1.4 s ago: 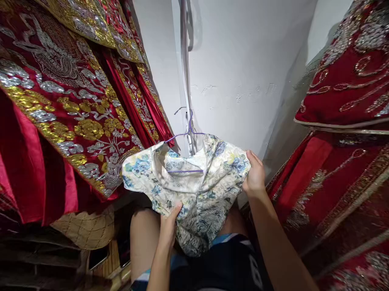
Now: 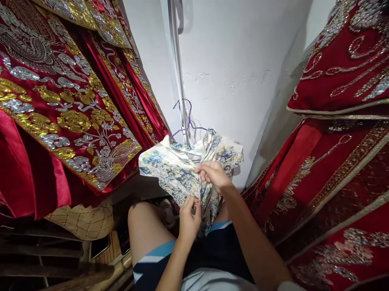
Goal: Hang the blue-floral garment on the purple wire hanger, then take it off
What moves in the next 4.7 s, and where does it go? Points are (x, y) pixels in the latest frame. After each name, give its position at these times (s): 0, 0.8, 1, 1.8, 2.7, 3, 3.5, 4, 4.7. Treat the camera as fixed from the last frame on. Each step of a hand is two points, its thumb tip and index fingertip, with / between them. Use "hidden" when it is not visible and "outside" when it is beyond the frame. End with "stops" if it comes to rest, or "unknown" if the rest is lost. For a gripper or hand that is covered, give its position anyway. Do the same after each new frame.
white blue-floral garment: (191, 176) (191, 181) (189, 180) (194, 199) (210, 212) (210, 217) (207, 196) (184, 194) (189, 189)
purple wire hanger: (190, 136) (190, 136) (190, 136) (190, 136) (190, 136) (190, 136) (190, 136) (190, 136) (196, 140)
left hand: (199, 201)/(199, 208) (190, 138)/(192, 139) (158, 127)/(161, 129) (160, 180)/(161, 182) (194, 214)/(191, 195) (198, 214)/(195, 224) (188, 210)/(177, 214) (154, 193)/(156, 193) (157, 177)/(159, 176)
right hand: (197, 167)/(196, 174) (195, 142)/(194, 151) (191, 156)/(194, 166) (207, 182)/(207, 190) (191, 199)/(207, 194) (205, 205)/(217, 196) (208, 162)/(201, 162) (200, 152)/(205, 159) (214, 155)/(223, 160)

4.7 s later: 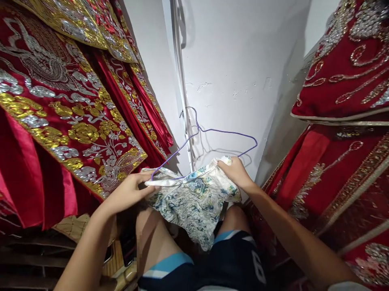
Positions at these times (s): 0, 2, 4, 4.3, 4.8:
white blue-floral garment: (194, 199) (195, 190) (183, 191) stops
purple wire hanger: (201, 149) (191, 138) (190, 146) (189, 149) (189, 146)
left hand: (162, 187)/(164, 185) (143, 168)/(153, 161) (174, 218)/(179, 207) (189, 217)/(185, 205) (187, 215)/(180, 205)
right hand: (219, 164)/(228, 168) (236, 156)/(225, 157) (199, 208)/(207, 215) (197, 209)/(207, 222) (203, 202)/(209, 218)

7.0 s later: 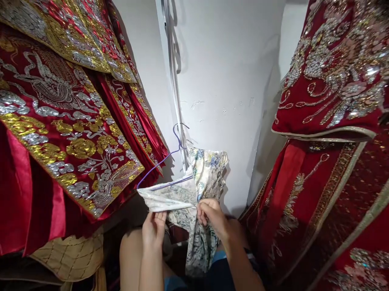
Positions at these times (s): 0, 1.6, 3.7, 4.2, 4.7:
white blue-floral garment: (199, 200) (186, 220) (190, 199) (153, 251) (184, 201)
purple wire hanger: (176, 166) (183, 162) (158, 148) (158, 206) (180, 150)
left hand: (156, 209)/(155, 202) (150, 227)/(147, 229) (154, 153)/(151, 161) (181, 180)/(184, 183) (155, 206)/(161, 200)
right hand: (199, 207)/(199, 215) (197, 177)/(195, 175) (224, 159)/(205, 157) (217, 182)/(214, 193) (229, 155)/(228, 164)

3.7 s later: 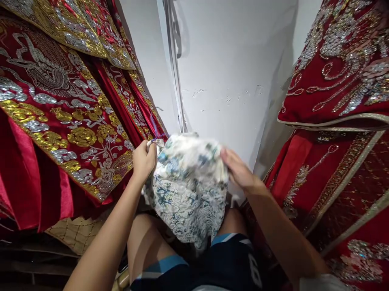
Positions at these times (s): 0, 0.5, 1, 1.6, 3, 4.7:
white blue-floral garment: (190, 188) (154, 233) (184, 189) (185, 188) (185, 185) (188, 207)
purple wire hanger: (158, 137) (158, 194) (180, 141) (184, 150) stops
left hand: (155, 143)/(152, 151) (181, 169)/(184, 172) (157, 194)/(163, 188) (185, 212)/(178, 202) (195, 207)/(197, 212) unknown
right hand: (223, 148)/(205, 147) (217, 173)/(214, 183) (230, 145)/(229, 155) (192, 203)/(198, 214) (198, 156)/(197, 161) (194, 204)/(200, 216)

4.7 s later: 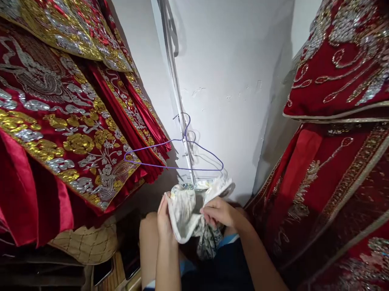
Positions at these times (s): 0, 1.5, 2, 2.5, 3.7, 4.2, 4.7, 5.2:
white blue-floral garment: (194, 212) (217, 258) (207, 213) (216, 231) (201, 205) (200, 200) (197, 197) (194, 195)
purple wire hanger: (181, 154) (181, 154) (181, 154) (181, 154) (206, 147) (197, 144) (192, 144) (188, 143)

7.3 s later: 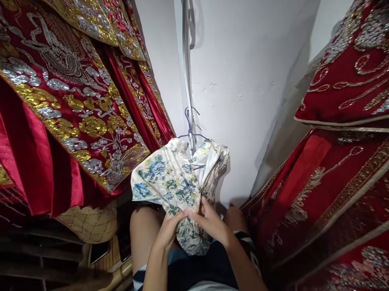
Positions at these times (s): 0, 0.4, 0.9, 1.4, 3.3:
white blue-floral garment: (182, 188) (185, 185) (190, 185) (192, 181) (210, 206)
left hand: (184, 213)/(182, 204) (186, 208)/(186, 207) (176, 203)/(167, 197) (202, 207)/(204, 212) (198, 190)/(201, 192)

